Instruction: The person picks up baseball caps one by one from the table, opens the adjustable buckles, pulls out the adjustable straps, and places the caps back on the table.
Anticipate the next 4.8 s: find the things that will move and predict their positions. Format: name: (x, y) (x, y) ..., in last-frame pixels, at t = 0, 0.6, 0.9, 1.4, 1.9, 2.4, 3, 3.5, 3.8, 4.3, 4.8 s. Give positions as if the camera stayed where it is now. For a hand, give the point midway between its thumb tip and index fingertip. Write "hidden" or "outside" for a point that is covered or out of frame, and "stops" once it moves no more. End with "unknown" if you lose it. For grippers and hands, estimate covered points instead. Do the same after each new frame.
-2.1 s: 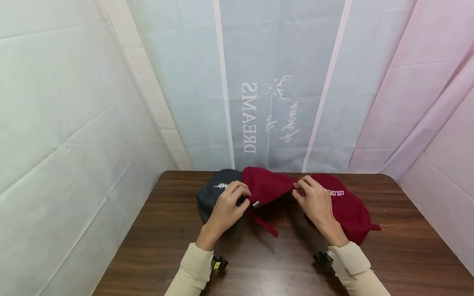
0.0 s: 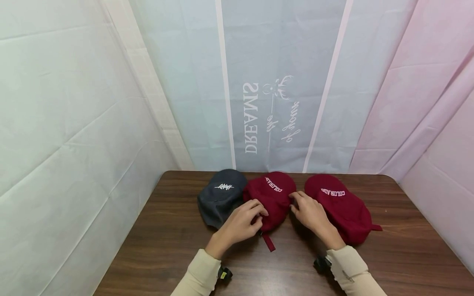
left hand: (267, 219) (281, 219) (288, 219) (299, 217) (309, 214) (320, 214) (331, 215) (335, 214) (336, 215) (333, 220) (332, 215)
right hand: (295, 203) (299, 204) (302, 203) (312, 206) (328, 209) (342, 213) (358, 220) (366, 229) (364, 233) (360, 235) (358, 228)

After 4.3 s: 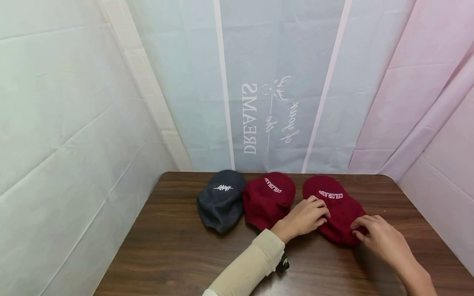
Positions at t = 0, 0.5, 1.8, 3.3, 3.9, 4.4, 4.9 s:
red Colorado baseball cap: (335, 210) (333, 208) (324, 205) (327, 199) (323, 193) (311, 203) (302, 218)
left hand: (333, 220) (331, 215) (319, 198) (310, 206) (309, 194) (302, 187) (297, 189)
right hand: (360, 235) (358, 228) (348, 202) (345, 184) (340, 186) (326, 199) (331, 199)

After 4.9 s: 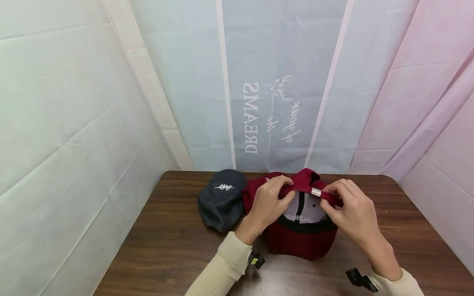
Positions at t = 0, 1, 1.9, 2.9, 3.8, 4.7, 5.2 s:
left hand: (298, 188) (316, 193) (310, 193) (300, 187) (298, 186) (296, 192) (296, 192)
right hand: (332, 197) (319, 195) (316, 195) (316, 194) stops

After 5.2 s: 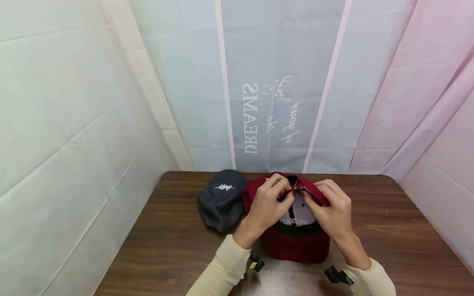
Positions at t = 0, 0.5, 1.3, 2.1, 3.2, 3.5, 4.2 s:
left hand: (294, 193) (295, 192) (292, 193) (293, 191) (286, 194) (282, 193) (289, 188)

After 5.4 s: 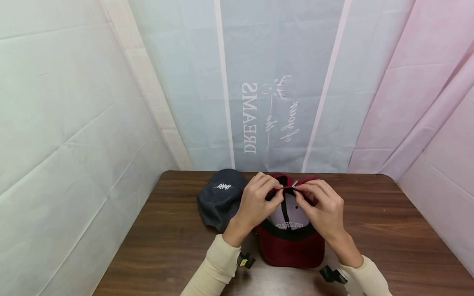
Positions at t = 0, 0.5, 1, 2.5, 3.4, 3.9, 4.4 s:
left hand: (285, 190) (282, 190) (278, 190) (267, 187) (275, 195) (282, 190) (296, 189)
right hand: (302, 191) (304, 190) (307, 190) (320, 187) (317, 182) (315, 184) (312, 186)

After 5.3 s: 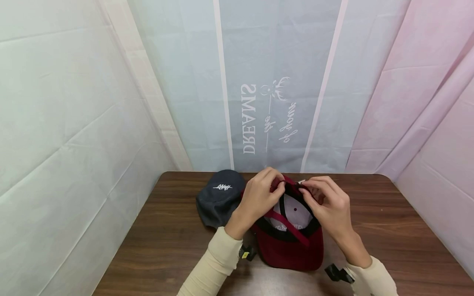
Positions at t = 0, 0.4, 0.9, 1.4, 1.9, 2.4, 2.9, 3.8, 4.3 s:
red Colorado baseball cap: (290, 224) (288, 221) (285, 216) (285, 213) (290, 210) (302, 199) (311, 188) (316, 179) (318, 186)
left hand: (286, 183) (282, 179) (274, 173) (269, 172) (272, 173) (281, 176) (292, 180) (308, 184) (316, 197)
right hand: (307, 188) (306, 195) (308, 204) (313, 207) (321, 206) (336, 193) (347, 184) (351, 176) (353, 186)

